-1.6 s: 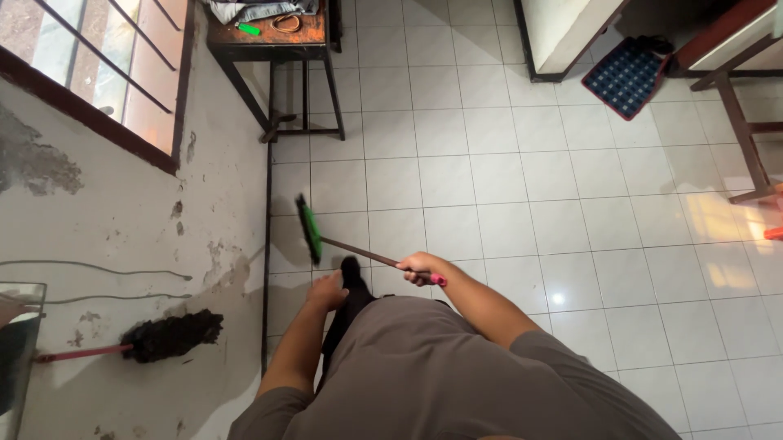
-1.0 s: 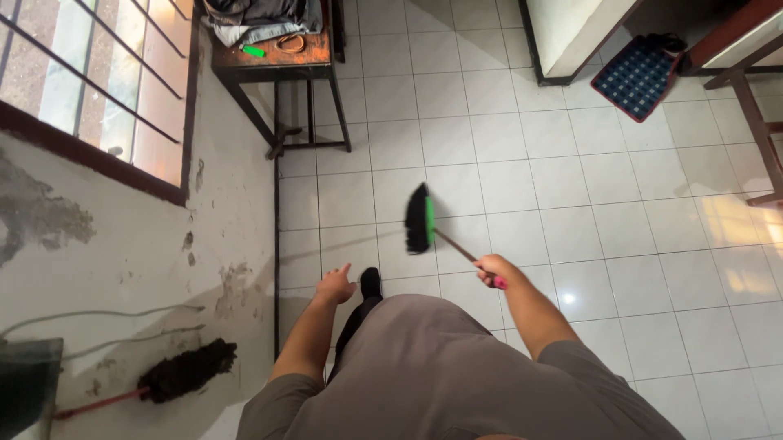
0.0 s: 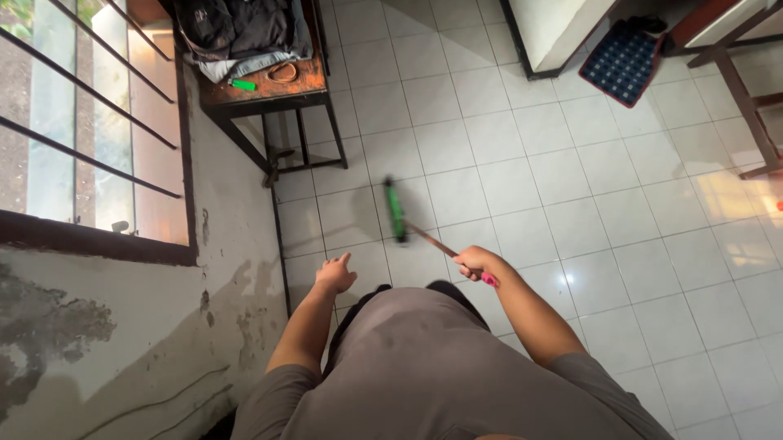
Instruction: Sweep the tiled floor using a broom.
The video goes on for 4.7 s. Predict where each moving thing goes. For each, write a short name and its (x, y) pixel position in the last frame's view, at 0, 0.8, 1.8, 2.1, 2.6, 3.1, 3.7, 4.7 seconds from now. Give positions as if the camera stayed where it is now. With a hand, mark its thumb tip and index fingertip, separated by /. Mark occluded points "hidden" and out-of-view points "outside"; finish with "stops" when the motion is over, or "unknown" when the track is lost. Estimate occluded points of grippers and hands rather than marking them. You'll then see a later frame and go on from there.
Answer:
green broom with black bristles: (416, 230) (423, 189) (470, 124) (412, 117) (453, 123) (487, 104) (438, 81) (482, 73)
left hand: (356, 275)/(348, 252) (352, 242)/(342, 223) (398, 182)/(385, 164) (410, 182)/(397, 163) (400, 160)/(388, 143) (392, 134)/(382, 118) (372, 125)/(364, 110) (400, 90)/(399, 77)
right hand: (456, 257)/(457, 265) (465, 214)/(465, 220) (497, 158)/(502, 165) (470, 142)/(469, 148) (497, 148)/(498, 155) (517, 132)/(520, 136) (468, 106)/(470, 111) (514, 112)/(516, 116)

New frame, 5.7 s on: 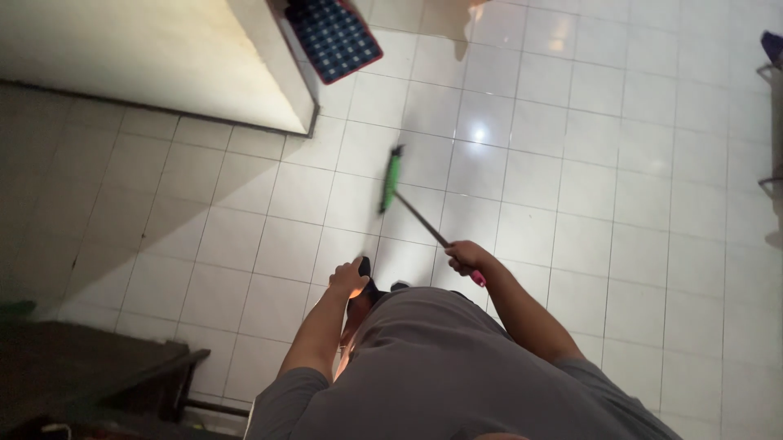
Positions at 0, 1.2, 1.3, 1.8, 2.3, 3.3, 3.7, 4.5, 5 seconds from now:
green broom with black bristles: (407, 204) (420, 207) (432, 206) (392, 164) (395, 176) (560, 163) (490, 136) (520, 140) (631, 168)
left hand: (369, 279)/(359, 256) (322, 218)/(323, 197) (321, 213)/(322, 193) (330, 212)/(331, 192) (356, 196)/(353, 177) (426, 189)/(420, 171) (430, 164)/(426, 146) (455, 149)/(449, 133) (525, 165)/(518, 148)
right hand: (446, 250)/(443, 252) (453, 252)/(454, 258) (452, 252)/(453, 258) (416, 217)/(415, 222) (439, 215)/(436, 220) (537, 212)/(536, 216) (517, 171)/(513, 177) (565, 184)/(563, 192) (655, 208)/(666, 215)

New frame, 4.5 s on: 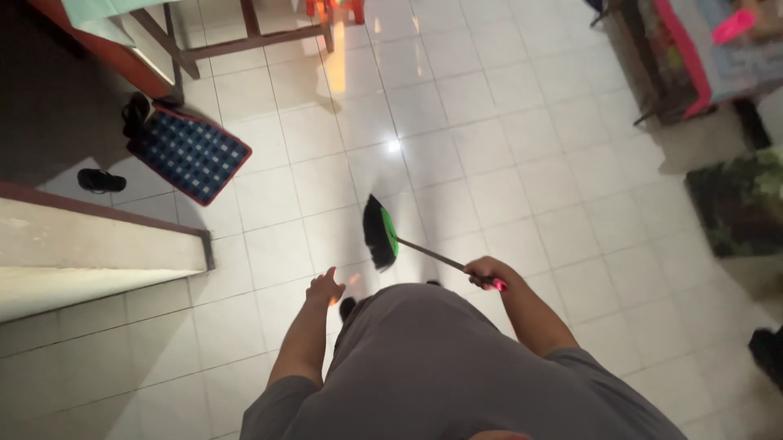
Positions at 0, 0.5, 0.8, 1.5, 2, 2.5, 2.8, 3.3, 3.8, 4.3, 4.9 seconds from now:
green broom with black bristles: (405, 242) (517, 213) (550, 202) (421, 259) (520, 238) (632, 205) (648, 199) (539, 227) (563, 232) (671, 195) (689, 189)
left hand: (345, 285)/(333, 266) (419, 270)/(406, 251) (423, 278)/(408, 260) (440, 291)/(425, 273) (487, 272)/(470, 255) (536, 265)/(518, 248) (540, 270)/(521, 251) (533, 274)/(515, 255) (546, 266)/(525, 248) (613, 235)/(591, 217) (614, 254)/(590, 237)
right hand: (464, 271)/(466, 279) (553, 242)/(565, 250) (545, 251)/(546, 257) (494, 281)/(485, 281) (589, 259)/(581, 261) (656, 238)/(660, 244) (641, 251)/(642, 255) (606, 260)/(594, 257) (624, 255)/(613, 258) (720, 225)/(725, 228) (716, 236)/(712, 233)

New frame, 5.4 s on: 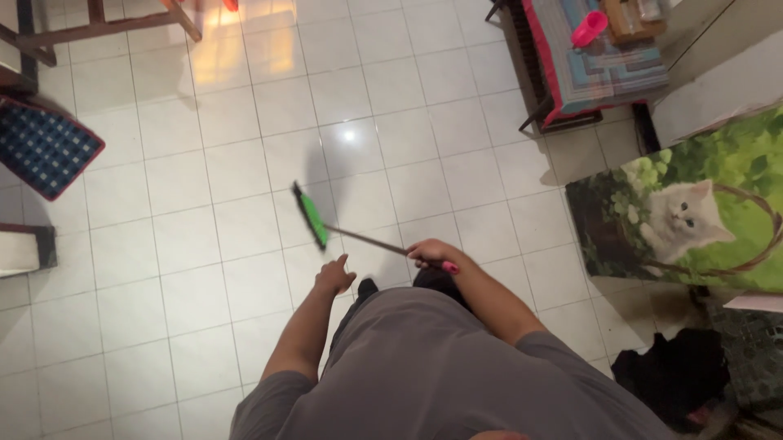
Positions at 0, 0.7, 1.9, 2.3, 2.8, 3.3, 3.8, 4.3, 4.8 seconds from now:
green broom with black bristles: (341, 231) (503, 196) (463, 180) (451, 177) (556, 146) (574, 128) (482, 104) (508, 112) (548, 98)
left hand: (356, 275)/(345, 253) (416, 248)/(402, 230) (426, 240)/(412, 220) (428, 229)/(411, 212) (486, 181)/(469, 166) (500, 181)/(482, 169) (489, 159)/(470, 145) (467, 155)/(449, 142) (463, 140)/(446, 128)
right hand: (410, 256)/(405, 255) (555, 221)/(562, 226) (514, 220)/(509, 216) (511, 206)/(503, 206) (593, 183)/(594, 187) (614, 169)/(611, 171) (544, 127)/(532, 130) (548, 138)/(551, 143) (580, 130)/(584, 134)

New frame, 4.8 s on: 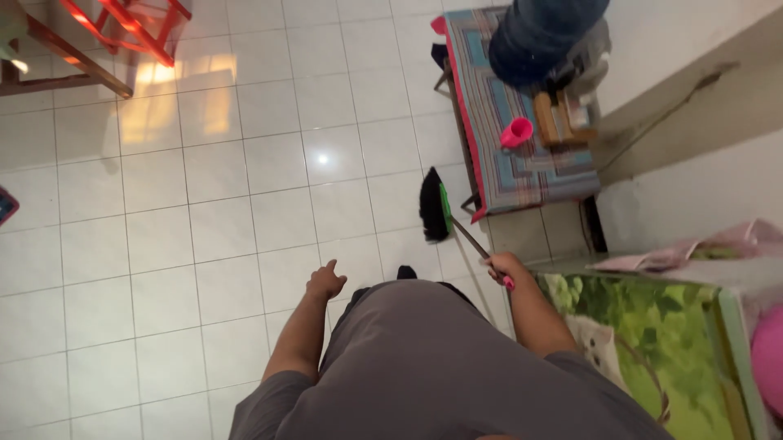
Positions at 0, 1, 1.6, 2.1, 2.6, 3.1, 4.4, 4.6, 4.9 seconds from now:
green broom with black bristles: (454, 221) (302, 213) (342, 217) (405, 200) (274, 204) (175, 257) (246, 213) (184, 228) (77, 254)
left hand: (346, 278)/(333, 259) (325, 264)/(313, 244) (245, 275)/(237, 258) (245, 266)/(236, 248) (239, 266)/(224, 246) (167, 267)/(154, 246) (107, 262)/(99, 239) (115, 271)/(108, 246) (87, 271)/(83, 246)
right hand: (483, 260)/(486, 267) (355, 233)/(350, 235) (399, 248)/(397, 253) (421, 260)/(420, 256) (326, 248)/(324, 245) (229, 267)/(233, 259) (242, 254)/(243, 260) (205, 260)/(211, 261) (127, 272)/(141, 264)

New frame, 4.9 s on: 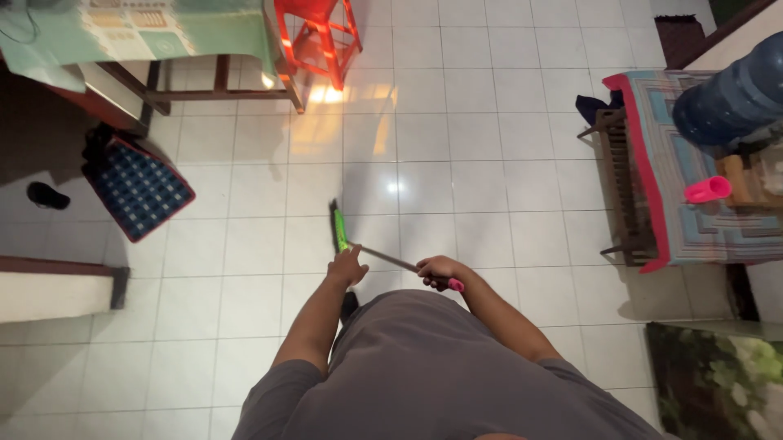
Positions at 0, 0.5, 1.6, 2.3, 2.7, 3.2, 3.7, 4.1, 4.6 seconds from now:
green broom with black bristles: (368, 251) (337, 250) (394, 223) (219, 240) (244, 241) (311, 227) (282, 210) (121, 209) (172, 219)
left hand: (368, 267)/(359, 244) (290, 278)/(280, 259) (295, 275)/(285, 257) (209, 259)/(202, 240) (192, 254)/(191, 233) (188, 248)/(185, 229) (181, 257)/(176, 239) (151, 241)/(149, 221) (93, 248)/(94, 231)
right hand: (419, 273)/(414, 267) (391, 279)/(391, 273) (397, 277)/(386, 278) (271, 258)/(270, 250) (298, 273)/(304, 262) (343, 265)/(350, 256) (291, 252)/(296, 254) (173, 235)/(175, 229) (221, 244)/(225, 243)

